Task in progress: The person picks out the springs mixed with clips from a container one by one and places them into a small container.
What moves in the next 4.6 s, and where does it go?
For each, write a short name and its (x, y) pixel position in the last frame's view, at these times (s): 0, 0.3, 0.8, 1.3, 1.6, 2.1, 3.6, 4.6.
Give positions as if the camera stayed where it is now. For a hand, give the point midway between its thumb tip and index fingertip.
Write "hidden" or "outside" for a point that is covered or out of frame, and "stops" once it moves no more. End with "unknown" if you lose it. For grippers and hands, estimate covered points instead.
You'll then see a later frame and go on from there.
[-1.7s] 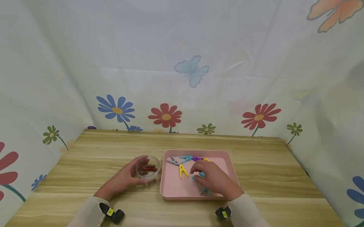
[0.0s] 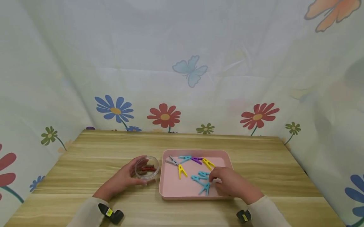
right hand: (208, 180) (210, 182) (215, 185) (219, 188) (220, 189) (223, 190) (213, 187) (209, 182)

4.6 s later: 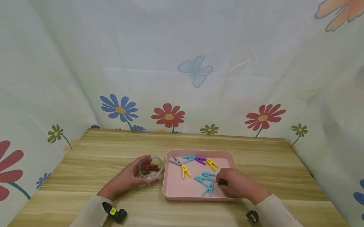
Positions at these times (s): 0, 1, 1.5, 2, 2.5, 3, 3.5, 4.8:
black spring: (222, 183) (213, 176) (204, 174) (195, 174) (190, 173) (185, 173) (180, 172) (167, 170)
right hand: (213, 183) (204, 176) (195, 175) (187, 175) (182, 174) (177, 174) (173, 174) (160, 170)

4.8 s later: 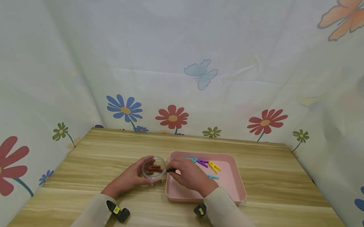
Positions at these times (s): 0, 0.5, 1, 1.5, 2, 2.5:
black spring: (171, 170) (167, 169) (163, 168) (159, 168) stops
right hand: (164, 171) (160, 169) (157, 169) (153, 168) stops

